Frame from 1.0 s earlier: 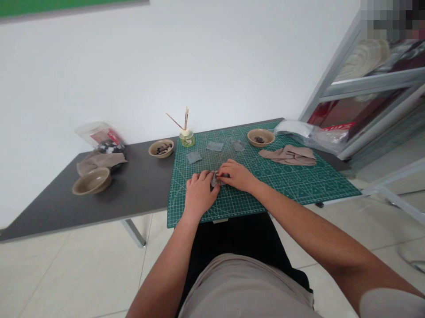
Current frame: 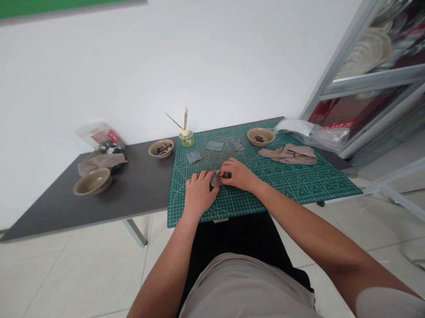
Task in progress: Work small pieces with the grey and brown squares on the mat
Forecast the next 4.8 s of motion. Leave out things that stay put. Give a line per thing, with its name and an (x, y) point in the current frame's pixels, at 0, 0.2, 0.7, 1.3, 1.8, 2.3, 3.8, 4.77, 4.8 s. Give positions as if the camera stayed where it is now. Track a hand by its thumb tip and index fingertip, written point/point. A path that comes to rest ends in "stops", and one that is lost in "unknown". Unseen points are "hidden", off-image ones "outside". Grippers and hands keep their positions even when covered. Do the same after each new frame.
brown sandpaper square with grey back: (216, 179) (214, 180) (220, 177) (224, 167) (221, 174) (218, 181) (222, 171) stops
left hand: (218, 183)/(216, 173) (217, 182)/(215, 172) (207, 179)/(207, 175) (208, 178)/(206, 178) (210, 180)/(210, 180) (209, 180)/(208, 182) (203, 176)/(207, 178) (204, 178)/(210, 180) (204, 178)/(210, 180)
right hand: (219, 178)/(221, 179) (217, 179)/(213, 176) (220, 180)/(218, 169) (222, 171)/(223, 172) (218, 174)/(206, 169) (214, 181)/(206, 179) (221, 153)/(217, 143) (210, 152)/(211, 143) (209, 153)/(211, 144)

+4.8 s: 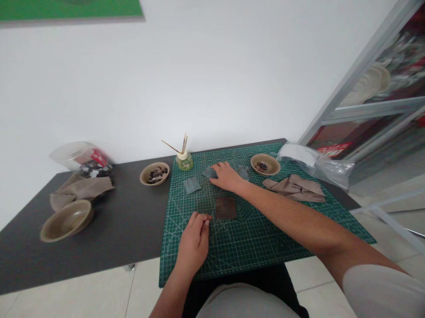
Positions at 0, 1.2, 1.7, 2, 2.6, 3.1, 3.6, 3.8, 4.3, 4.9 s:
brown sandpaper square with grey back: (226, 208) (226, 208) (219, 172) stops
grey sandpaper square: (210, 172) (206, 186) (206, 186) (207, 187) (205, 190) (215, 216) (229, 228) (236, 224) (228, 228) (217, 229)
left hand: (206, 220)/(213, 220) (203, 218)/(210, 218) (203, 218)/(209, 218) (203, 216)/(208, 212) (203, 214)/(207, 211) (205, 215)/(204, 201) (213, 214)/(212, 220) (214, 211)/(214, 207) (217, 217)/(211, 213) (211, 217)/(210, 221)
right hand: (209, 179)/(211, 168) (234, 207)/(230, 198) (225, 163)/(217, 163) (208, 186)/(202, 178) (206, 189)/(206, 189) (222, 200)/(220, 195) (222, 219)/(222, 216) (230, 209)/(229, 208) (220, 215)/(216, 209) (218, 221)/(206, 208)

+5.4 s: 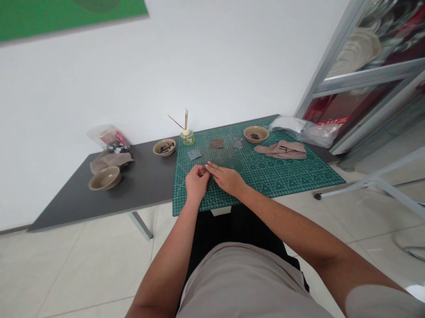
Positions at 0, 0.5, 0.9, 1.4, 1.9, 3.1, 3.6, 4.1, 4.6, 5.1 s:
grey sandpaper square: (209, 168) (210, 168) (209, 168) (213, 166) (208, 168) (209, 169) (211, 169) (218, 165) (217, 168) (216, 168)
right hand: (214, 174)/(205, 166) (216, 174)/(206, 164) (215, 175)/(206, 165) (218, 171)/(209, 160) (215, 175)/(204, 167) (215, 175)/(206, 166) (217, 174)/(207, 165) (221, 167)/(213, 160) (216, 170)/(211, 167) (215, 168)/(211, 167)

